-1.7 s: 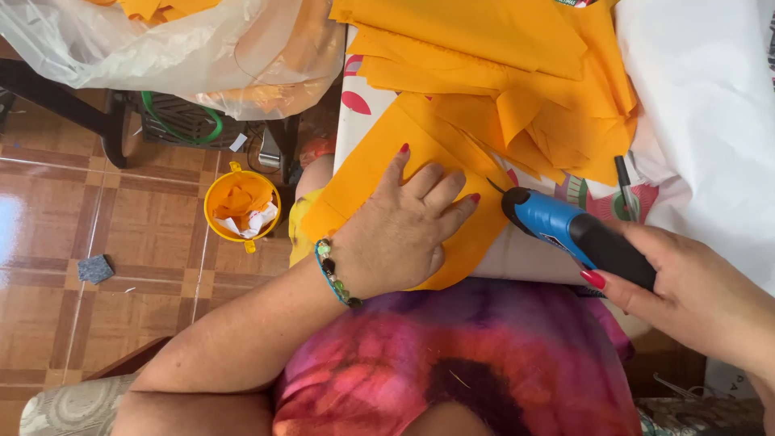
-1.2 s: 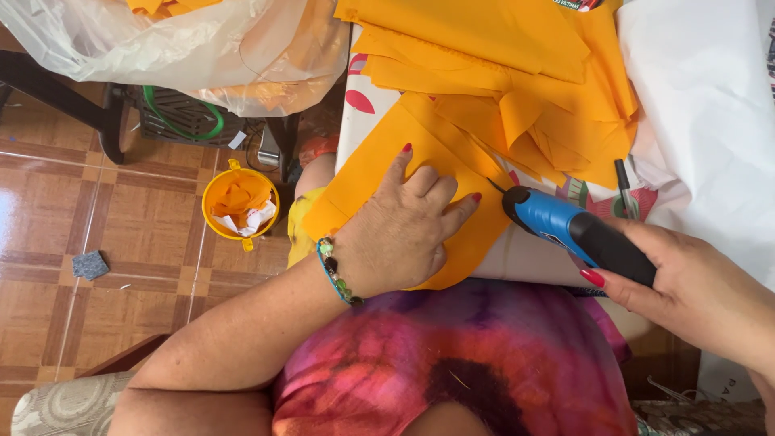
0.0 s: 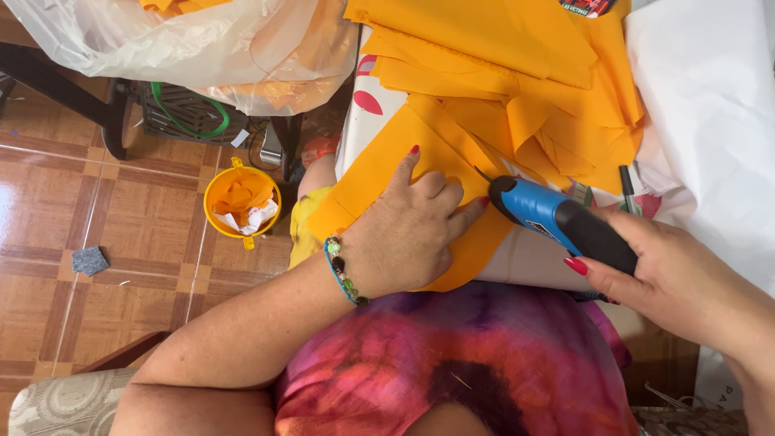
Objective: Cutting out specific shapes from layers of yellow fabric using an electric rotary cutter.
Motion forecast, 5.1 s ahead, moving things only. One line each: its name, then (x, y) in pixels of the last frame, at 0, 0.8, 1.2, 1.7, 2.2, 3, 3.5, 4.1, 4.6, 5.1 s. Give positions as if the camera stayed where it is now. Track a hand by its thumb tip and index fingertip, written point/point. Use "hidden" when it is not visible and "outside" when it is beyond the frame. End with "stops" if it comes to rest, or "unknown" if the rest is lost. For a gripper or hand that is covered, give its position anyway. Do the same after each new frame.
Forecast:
blue and black electric cutter: (557, 217) (529, 190) (510, 165) (484, 133) (605, 202) (608, 187) (618, 193) stops
layered yellow fabric cutout: (409, 184) (411, 188) (411, 189) (411, 192) (420, 192) (428, 196) (428, 197) (430, 194) (433, 196) (436, 197)
bunch of yellow fabric scraps: (529, 131) (529, 131) (529, 131) (529, 131) (529, 131) (529, 131) (529, 131) (518, 114) stops
right hand: (577, 269)/(578, 239) (544, 236)/(543, 213) (524, 208)/(529, 189) (498, 173)/(501, 157) (633, 266)/(626, 192) (588, 232)/(638, 180) (487, 169)/(500, 151) (474, 153)/(492, 165) (480, 147)/(498, 162) (482, 149)/(492, 137)

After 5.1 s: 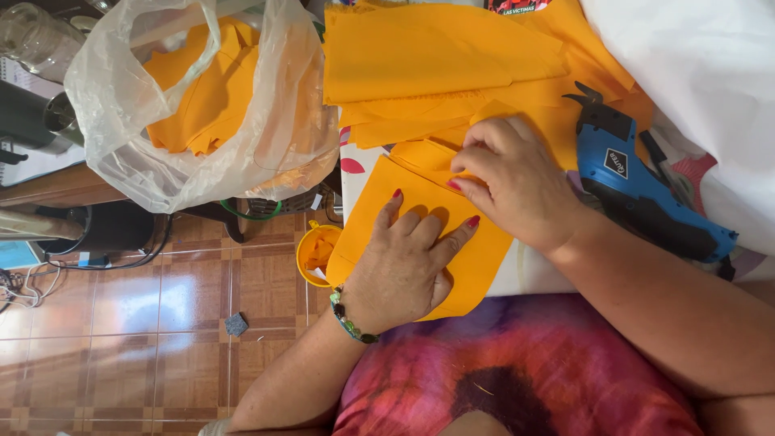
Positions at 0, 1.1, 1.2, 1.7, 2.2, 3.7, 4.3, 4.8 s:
blue and black electric cutter: (630, 177) (630, 177) (630, 177) (630, 177) (630, 177) (631, 247) (605, 276) (614, 258)
bunch of yellow fabric scraps: (475, 138) (462, 138) (460, 138) (458, 136) (462, 128) (490, 139) stops
right hand: (456, 179)/(457, 167) (446, 159)/(459, 156) (460, 155)/(451, 137) (430, 203)/(408, 145) (449, 173)/(474, 96) (653, 299)/(671, 223) (643, 320)/(622, 259) (641, 265)/(647, 289)

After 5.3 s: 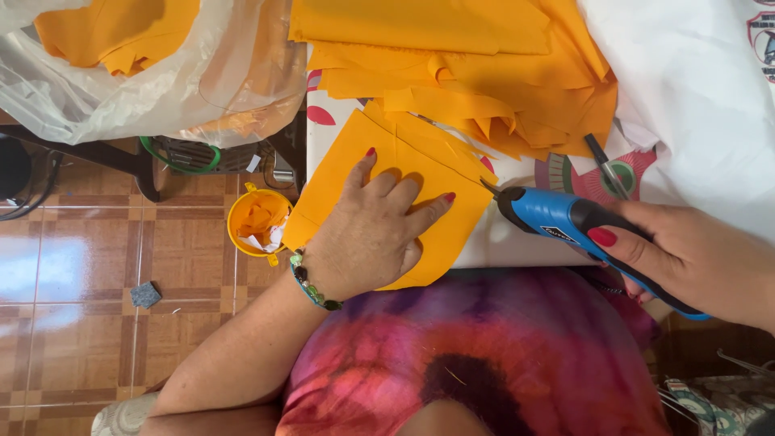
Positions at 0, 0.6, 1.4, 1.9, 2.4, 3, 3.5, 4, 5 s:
blue and black electric cutter: (573, 223) (561, 212) (528, 198) (490, 186) (446, 173) (377, 153) (305, 132) (531, 64) (759, 113)
bunch of yellow fabric scraps: (472, 104) (472, 104) (472, 104) (472, 104) (472, 104) (472, 104) (472, 104) (472, 104) (456, 98)
right hand: (598, 230)/(593, 245) (588, 220)/(573, 219) (559, 204)/(564, 228) (531, 194)/(542, 223) (499, 172)/(519, 210) (454, 141)/(476, 177) (417, 113)/(446, 160) (537, 120)/(572, 61) (448, 156)/(466, 86)

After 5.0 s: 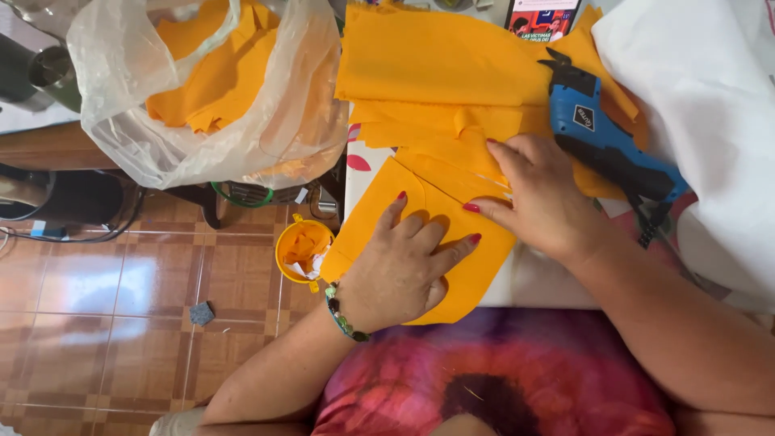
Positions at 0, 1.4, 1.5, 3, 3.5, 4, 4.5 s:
layered yellow fabric cutout: (419, 240) (425, 237) (437, 235) (437, 243) stops
bunch of yellow fabric scraps: (482, 153) (560, 119) (563, 110) (479, 143) (480, 183) (274, 229) (301, 254)
left hand: (441, 279)/(478, 239) (454, 265)/(488, 230) (469, 254)/(504, 223) (487, 147)/(483, 143) (482, 161)/(539, 131) (259, 240)/(264, 246) (288, 246)/(273, 261)
right hand: (474, 205)/(490, 142) (574, 135)/(562, 110) (577, 138)/(560, 107) (475, 169)/(469, 143) (468, 166)/(470, 131) (478, 172)/(477, 159) (525, 185)/(521, 195)

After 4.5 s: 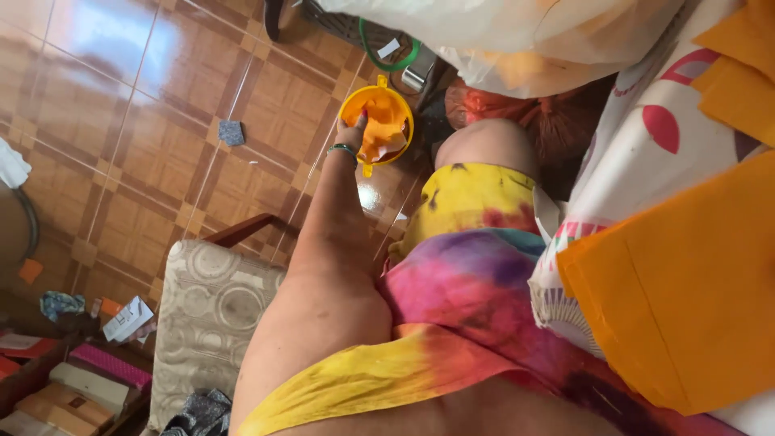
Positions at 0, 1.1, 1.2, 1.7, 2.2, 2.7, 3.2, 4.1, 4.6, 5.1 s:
left hand: (372, 111)/(344, 117) outside unknown
right hand: (763, 224)/(740, 229) (774, 247)/outside outside/(771, 190) outside outside outside outside outside outside outside

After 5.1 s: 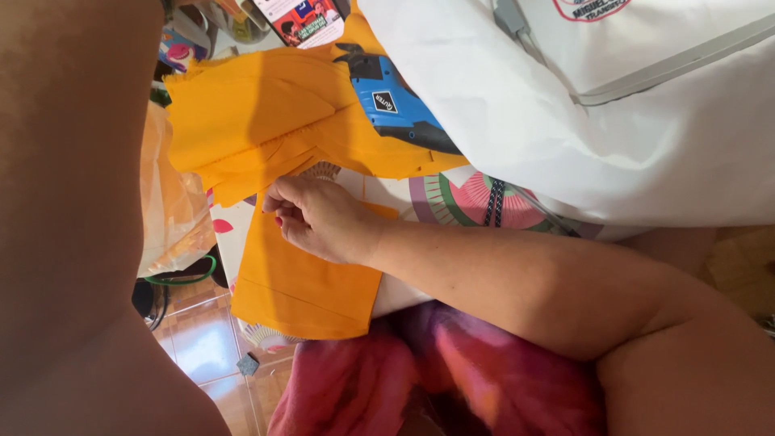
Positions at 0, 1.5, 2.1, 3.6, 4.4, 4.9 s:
layered yellow fabric cutout: (311, 266) (326, 261) (311, 298) (315, 271) (311, 278) (296, 294)
left hand: (312, 23)/(327, 12) (327, 289)/(299, 247) (298, 350)/(291, 298) (311, 283)/(313, 258) (307, 288)/(307, 262) (284, 295)/(241, 263)
right hand: (279, 221)/(271, 209) (243, 205)/(216, 185) (297, 228)/(284, 230) outside (329, 241)/(322, 208) (316, 271)/(299, 266)

